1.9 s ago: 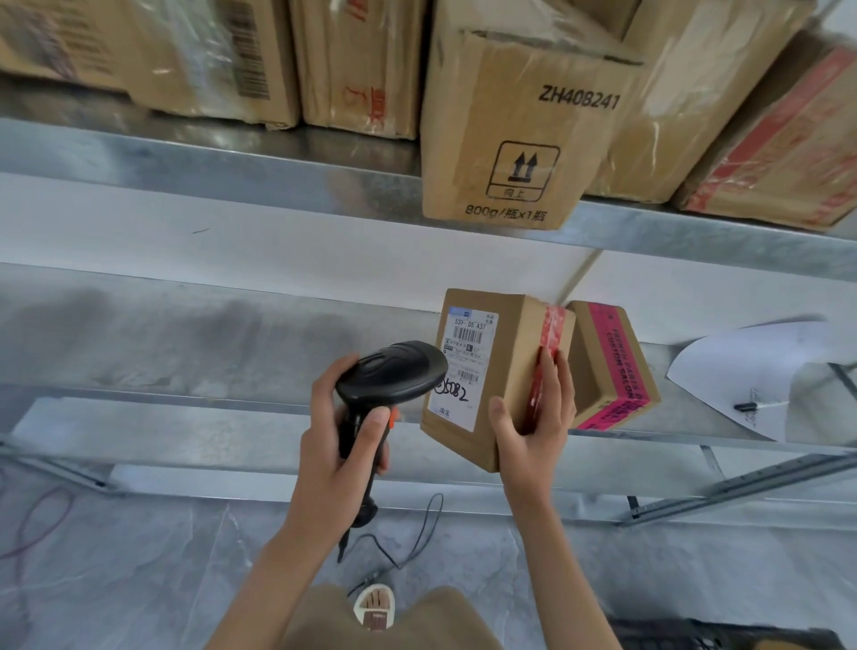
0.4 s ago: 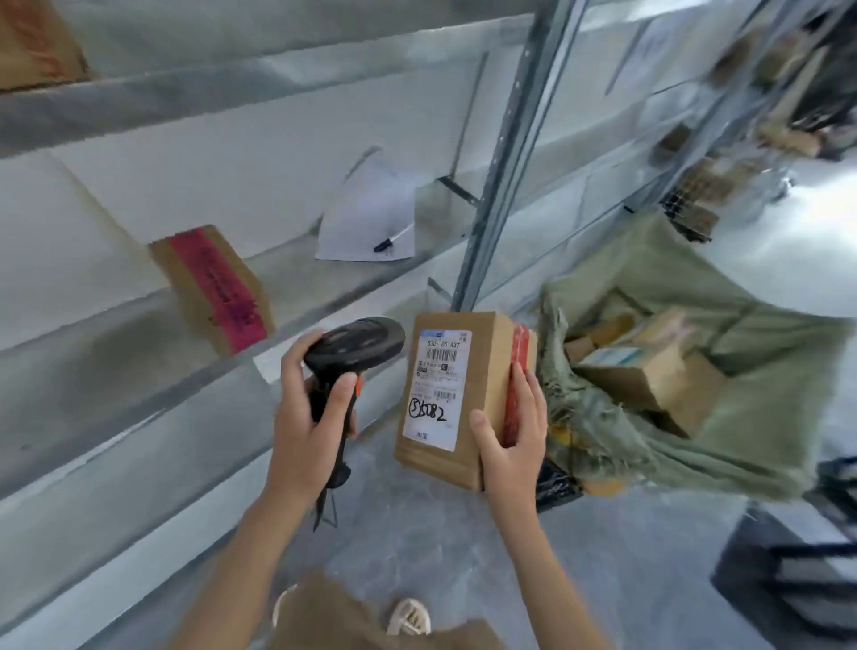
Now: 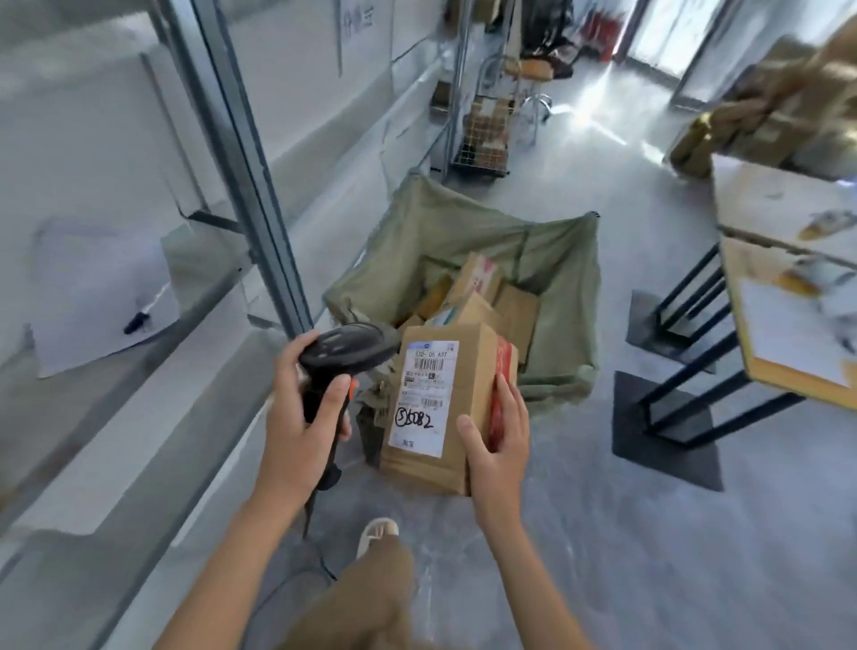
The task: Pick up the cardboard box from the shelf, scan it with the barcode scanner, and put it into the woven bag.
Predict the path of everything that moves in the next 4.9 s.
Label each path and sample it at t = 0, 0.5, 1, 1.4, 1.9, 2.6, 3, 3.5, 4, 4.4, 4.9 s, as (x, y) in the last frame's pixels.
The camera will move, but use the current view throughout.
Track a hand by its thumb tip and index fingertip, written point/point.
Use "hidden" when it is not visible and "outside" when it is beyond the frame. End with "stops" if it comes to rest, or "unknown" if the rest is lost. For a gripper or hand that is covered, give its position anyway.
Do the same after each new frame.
black barcode scanner: (337, 367) (457, 227) (464, 226) (447, 229) (348, 377) outside outside outside outside outside outside
cardboard box with red tape: (449, 406) (536, 271) (537, 305) stops
left hand: (346, 377)/(326, 336) (461, 230)/(448, 207) (466, 229)/(457, 210) (453, 233)/(439, 213) (362, 383)/(332, 359) outside unknown
right hand: (460, 417)/(497, 371) (542, 241)/(575, 230) (532, 276)/(554, 264) (512, 262)/(531, 247) (400, 338)/(397, 301) outside outside outside outside outside outside

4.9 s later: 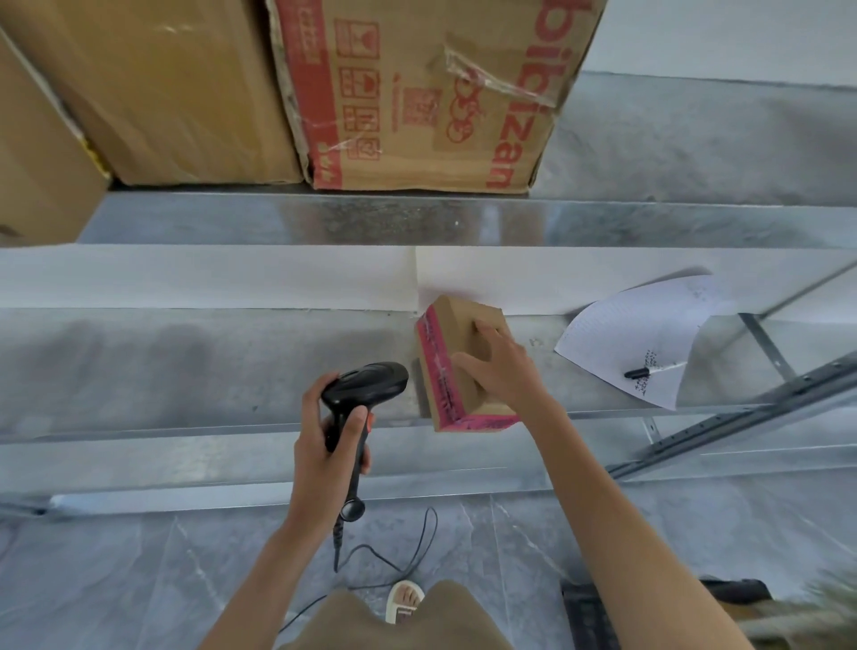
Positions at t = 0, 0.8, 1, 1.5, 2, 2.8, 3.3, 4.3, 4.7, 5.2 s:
black barcode scanner: (356, 402) (356, 414) (360, 421) (380, 466) (375, 540) outside outside outside outside outside
cardboard box with pink tape: (466, 365) (483, 357) (484, 357) (501, 380) (511, 418) outside outside outside outside outside
left hand: (360, 408)/(345, 378) (365, 427)/(339, 381) (370, 445)/(343, 388) (387, 496)/(368, 428) (380, 574)/(368, 499) outside outside outside outside outside
right hand: (457, 353)/(475, 319) (491, 385)/(524, 324) (496, 391)/(534, 334) (519, 413)/(562, 362) (530, 466)/(577, 413) outside outside outside outside outside

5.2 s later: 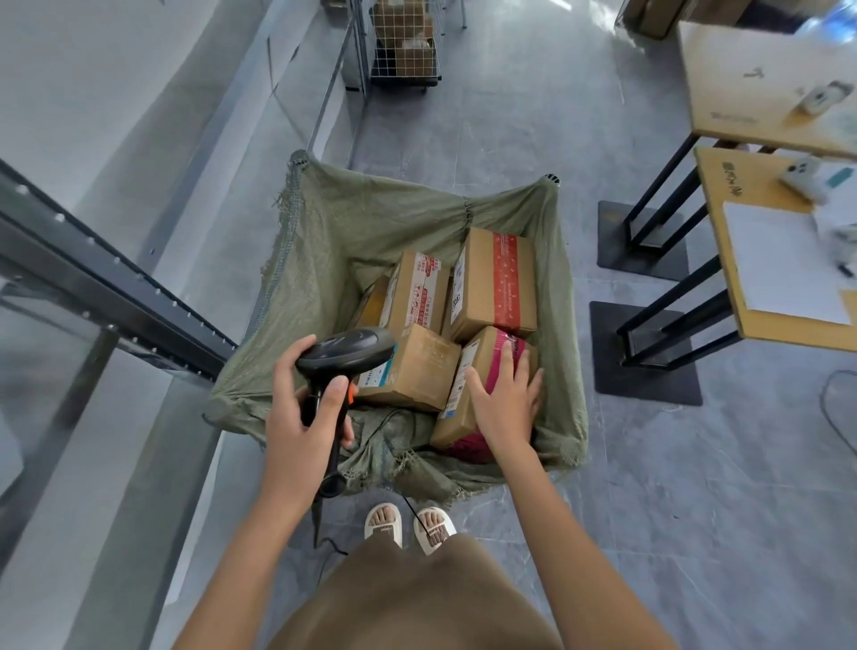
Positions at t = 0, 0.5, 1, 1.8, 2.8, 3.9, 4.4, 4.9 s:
black barcode scanner: (335, 371) (241, 492) outside hidden hidden hidden hidden hidden
left hand: (343, 379)/(322, 338) (257, 498)/(218, 468) outside unknown
right hand: (470, 366)/(512, 341) (325, 431)/(342, 371) outside unknown

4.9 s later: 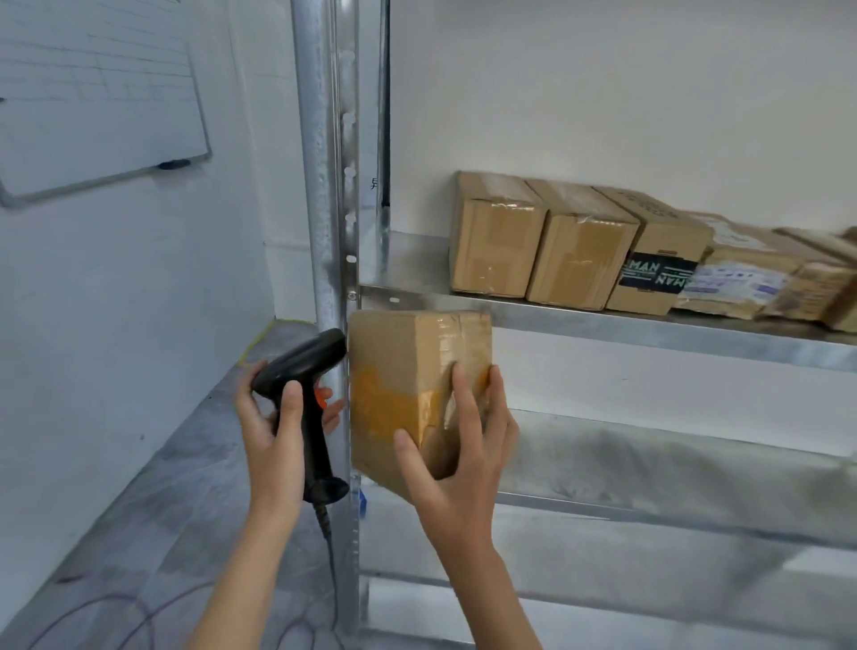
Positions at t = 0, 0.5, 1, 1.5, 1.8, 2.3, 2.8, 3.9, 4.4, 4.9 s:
black barcode scanner: (303, 383) (325, 422) (332, 428) (358, 426) (379, 427) (360, 435) (388, 460) (382, 459) (451, 467) (727, 494)
cardboard box with yellow tape: (419, 399) (420, 427) (446, 440) (435, 428) (450, 422) (476, 424) (484, 427) (483, 435) (556, 476) (836, 577)
left hand: (294, 380)/(275, 358) (317, 416)/(293, 394) (324, 424)/(305, 406) (346, 428)/(332, 404) (369, 438)/(358, 411) (356, 437)/(342, 406) (389, 472)/(380, 426) (381, 470)/(373, 425) (453, 480)/(441, 434) (731, 508)/(718, 455)
right hand: (400, 430)/(456, 362) (421, 456)/(482, 394) (396, 481)/(500, 405) (415, 469)/(478, 407) (397, 464)/(476, 392) (472, 459)/(529, 412) (471, 461)/(530, 419) (474, 470)/(532, 426) (553, 511)/(615, 474) (837, 610)/outside

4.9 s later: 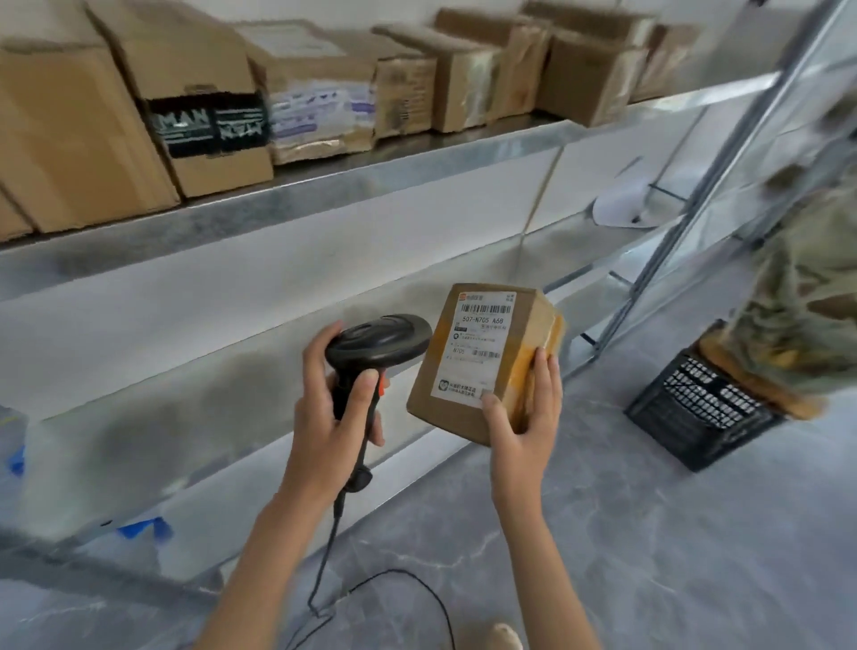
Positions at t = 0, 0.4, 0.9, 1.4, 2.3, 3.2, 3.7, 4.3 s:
black barcode scanner: (368, 359) (681, 283) (848, 256) outside outside (844, 195) (837, 205) (849, 208)
cardboard box with yellow tape: (485, 362) (748, 337) outside outside outside (826, 269) (820, 275) (820, 275)
left hand: (374, 371)/(351, 323) (688, 288)/(676, 250) (845, 263)/(854, 227) outside outside (850, 192)/(838, 187) (839, 203)/(830, 196) (846, 211)/(846, 195)
right hand: (484, 392)/(541, 344) (773, 357)/(843, 327) outside outside outside (831, 249)/outside (832, 252)/outside (847, 243)/(855, 228)

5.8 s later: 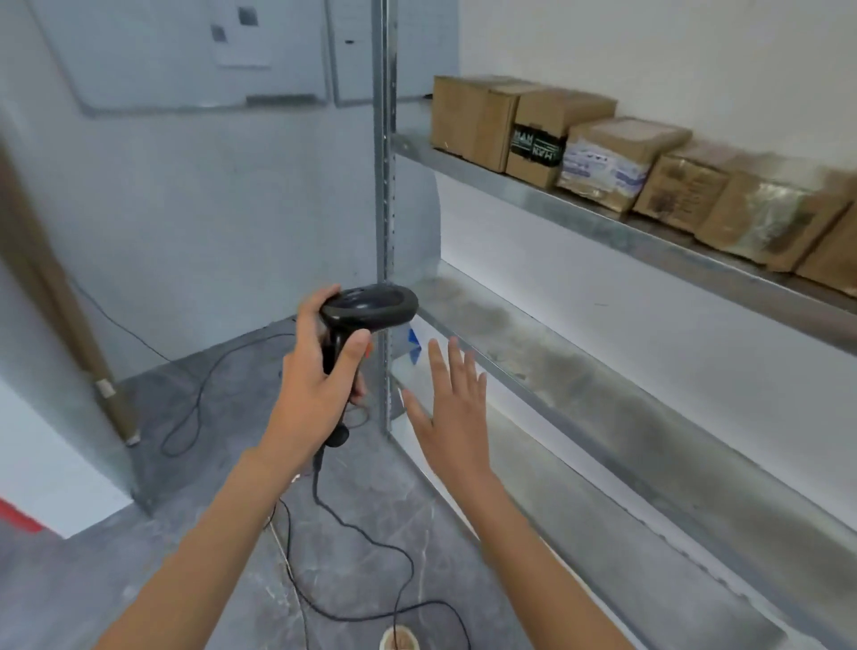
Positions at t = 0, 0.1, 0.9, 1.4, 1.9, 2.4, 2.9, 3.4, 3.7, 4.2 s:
black barcode scanner: (356, 323) (353, 272) (377, 80) (410, 61) (387, 88) (385, 98) (364, 109) (347, 179) (346, 195) (357, 201)
plain cardboard box with clear tape: (462, 114) (462, 114) (462, 114) (462, 114) (463, 80) (465, 91) (424, 111) (383, 200) (391, 226) (411, 242)
left hand: (361, 329)/(346, 287) (357, 278)/(343, 236) (377, 74)/(365, 55) (409, 59)/(402, 38) (385, 90)/(382, 75) (384, 100)/(379, 82) (359, 100)/(357, 91) (343, 175)/(341, 164) (344, 194)/(339, 181) (355, 202)/(354, 188)
right hand: (408, 385)/(435, 337) (404, 344)/(430, 298) (410, 110)/(435, 72) (433, 66)/(463, 39) (404, 91)/(443, 78) (411, 122)/(447, 75) (370, 137)/(403, 92) (342, 190)/(383, 170) (370, 222)/(395, 196) (356, 226)/(421, 220)

